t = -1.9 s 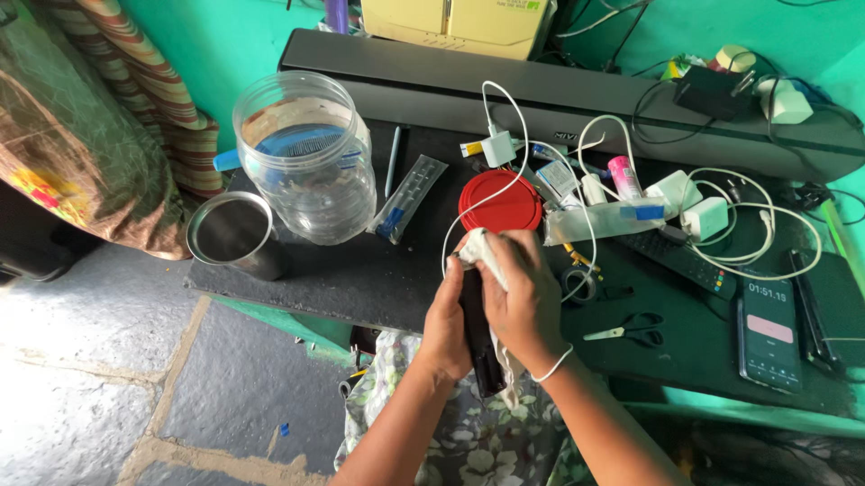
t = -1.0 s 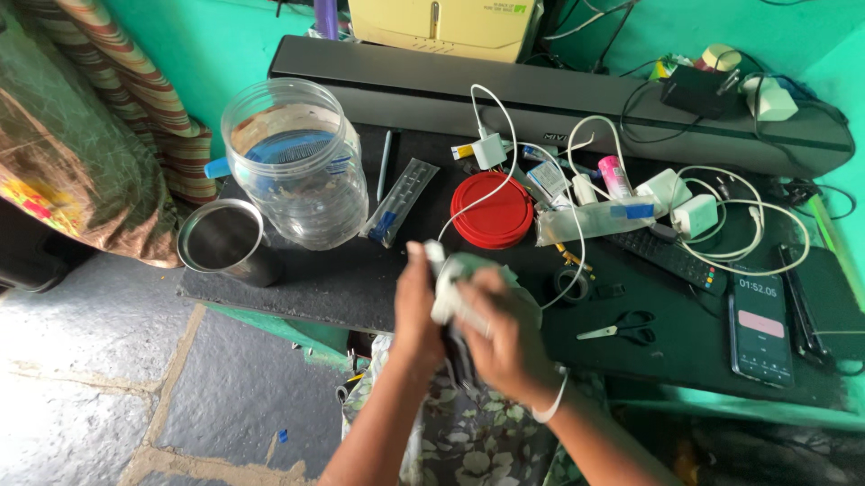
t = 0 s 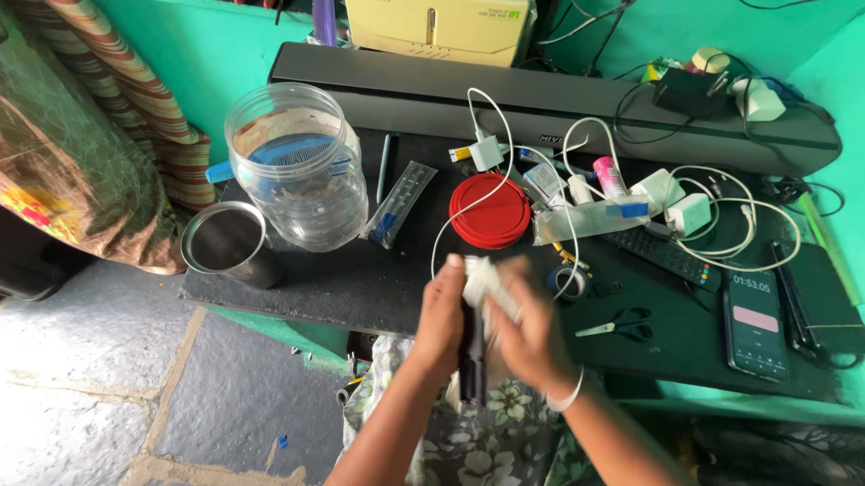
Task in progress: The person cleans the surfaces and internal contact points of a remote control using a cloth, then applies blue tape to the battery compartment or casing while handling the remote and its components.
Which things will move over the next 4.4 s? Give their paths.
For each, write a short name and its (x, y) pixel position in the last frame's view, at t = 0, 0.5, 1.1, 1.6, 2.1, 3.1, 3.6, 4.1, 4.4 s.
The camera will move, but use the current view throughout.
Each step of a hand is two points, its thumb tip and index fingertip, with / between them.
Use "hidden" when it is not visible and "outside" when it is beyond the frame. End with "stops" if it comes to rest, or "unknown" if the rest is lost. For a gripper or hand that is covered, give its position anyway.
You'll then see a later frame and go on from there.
slim black remote control: (473, 337) (431, 302) (463, 324) (472, 331) (409, 283) (456, 285) (474, 304) stops
white cloth: (489, 290) (487, 338) (459, 296) (488, 304) (481, 335) (490, 315) (491, 282) (483, 301) (487, 288)
left hand: (452, 260)/(484, 267) (385, 237)/(430, 229) (443, 246)/(467, 240) (459, 260)/(484, 255) (370, 243)/(391, 234) (441, 253)/(473, 259) (459, 263)/(485, 260) (475, 277)/(492, 255) (469, 274)/(485, 250)
right hand: (484, 306)/(481, 284) (481, 367)/(468, 334) (463, 299)/(469, 267) (484, 296)/(489, 268) (452, 366)/(456, 338) (472, 329)/(480, 300) (484, 276)/(494, 250) (478, 300)/(486, 278) (488, 293)/(495, 263)

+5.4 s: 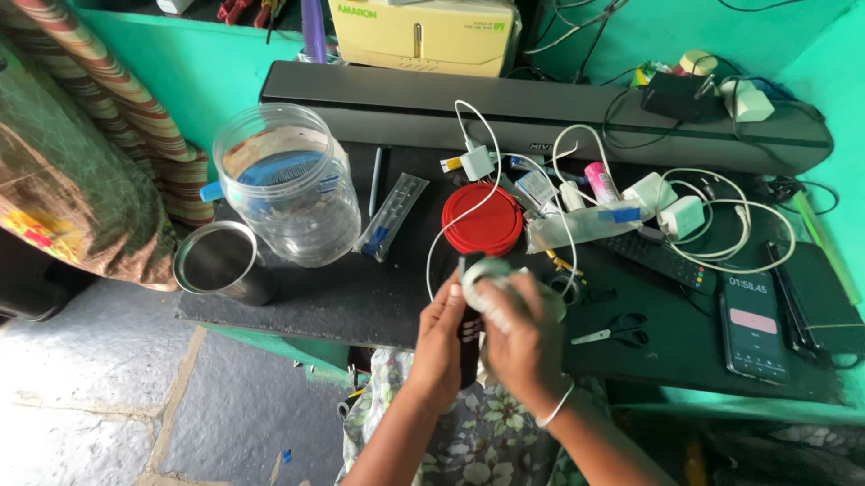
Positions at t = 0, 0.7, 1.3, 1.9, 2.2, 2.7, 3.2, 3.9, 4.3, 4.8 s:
slim black remote control: (469, 324) (471, 328) (473, 325) (487, 308) (501, 314) (469, 304) (417, 313) (409, 320) (490, 273) (484, 276)
white cloth: (493, 290) (492, 296) (495, 293) (508, 322) (518, 332) (520, 320) (506, 352) (449, 256) (428, 257) (428, 257)
left hand: (456, 287)/(472, 264) (461, 290)/(479, 267) (466, 289)/(483, 267) (500, 316)/(488, 298) (496, 326)/(495, 306) (502, 294)/(501, 302) (365, 259)/(423, 252) (356, 262)/(417, 263) (473, 211)/(507, 250) (458, 217)/(502, 252)
right hand: (497, 296)/(494, 270) (480, 296)/(483, 275) (487, 278)/(491, 259) (509, 299)/(508, 285) (525, 285)/(519, 275) (536, 271)/(528, 247) (478, 383)/(455, 371) (444, 340)/(429, 317) (598, 261)/(593, 254) (590, 271)/(586, 254)

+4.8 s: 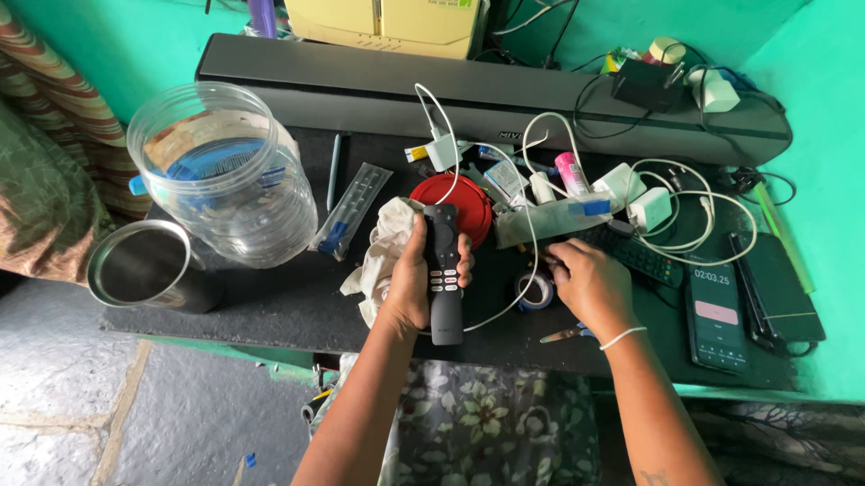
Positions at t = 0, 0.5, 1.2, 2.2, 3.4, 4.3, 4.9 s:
black and gold battery: (544, 264) (551, 261) (541, 297) (484, 254) (510, 299) (456, 312) (447, 299)
left hand: (415, 212)/(463, 249) (416, 213)/(457, 228) (416, 209)/(459, 234) (477, 247)/(477, 249) (405, 208)/(465, 205) (399, 208)/(454, 208) (410, 210)/(462, 213)
right hand: (554, 266)/(550, 248) (559, 276)/(560, 256) (555, 300)/(557, 286) (493, 262)/(500, 242) (523, 303)/(514, 289) (472, 330)/(476, 311) (455, 304)/(457, 284)

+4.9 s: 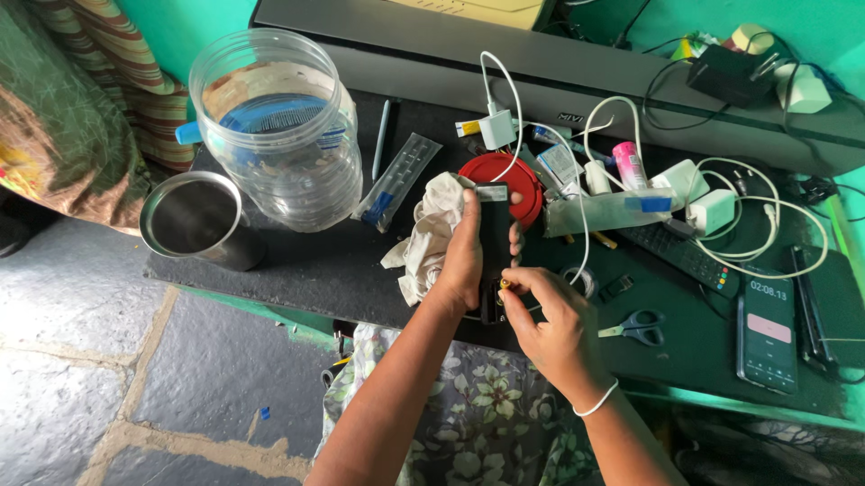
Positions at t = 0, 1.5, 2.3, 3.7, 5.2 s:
black and gold battery: (504, 286) (500, 302) stops
black and gold battery: hidden hidden hidden (595, 218) (614, 290)
translucent plastic packet with blue tape: (608, 212) (608, 212) (608, 212) (604, 176) (605, 183)
right hand: (505, 292)/(510, 272) (516, 311)/(514, 289) (512, 295)/(517, 284) (604, 224)/(606, 201) (610, 301)/(617, 285)

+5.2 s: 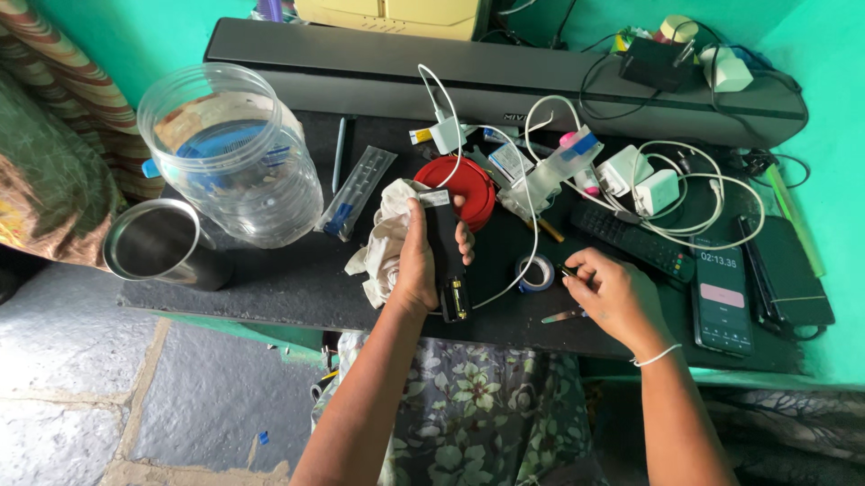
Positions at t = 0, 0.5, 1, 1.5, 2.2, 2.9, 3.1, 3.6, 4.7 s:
black and gold battery: (569, 273) (572, 282) (522, 293) (489, 319) (489, 320) (465, 312) (461, 305) (446, 302) (448, 295)
right hand: (566, 283)/(571, 267) (570, 295)/(570, 260) (533, 309)/(522, 277) (497, 327)/(486, 305) (495, 316)/(482, 302) (467, 320)/(473, 304) (461, 315)/(470, 305) (452, 329)/(451, 308) (450, 312)/(473, 286)

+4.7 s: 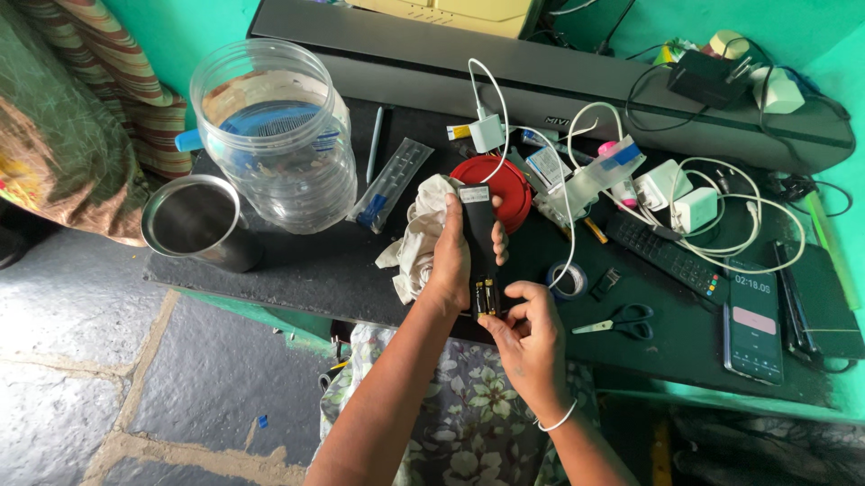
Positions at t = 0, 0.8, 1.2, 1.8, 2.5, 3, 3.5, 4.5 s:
slim black remote control: (481, 252) (478, 253) (478, 256) (479, 258) (477, 259) (477, 259) (479, 259) (403, 304)
black and gold battery: (491, 297) (490, 296) (489, 300) (493, 304) (491, 303) (491, 305) (492, 305) (416, 348)
black and gold battery: (481, 298) (480, 299) (480, 304) (483, 306) (480, 305) (480, 307) (482, 307) (407, 351)
black battery cover: (666, 232) (666, 232) (666, 232) (666, 232) (666, 232) (666, 232) (687, 236) (479, 240)
left hand: (448, 194)/(499, 202) (444, 196)/(495, 201) (446, 197)/(496, 204) (442, 200)/(493, 205) (441, 200)/(493, 207) (441, 201)/(493, 208) (444, 200)/(494, 206) (408, 241)/(429, 234)
right hand: (482, 316)/(508, 291) (474, 322)/(492, 285) (496, 287)/(494, 294) (526, 300)/(519, 292) (608, 299)/(606, 283) (655, 268)/(660, 257) (697, 248)/(704, 237) (477, 271)/(488, 263)

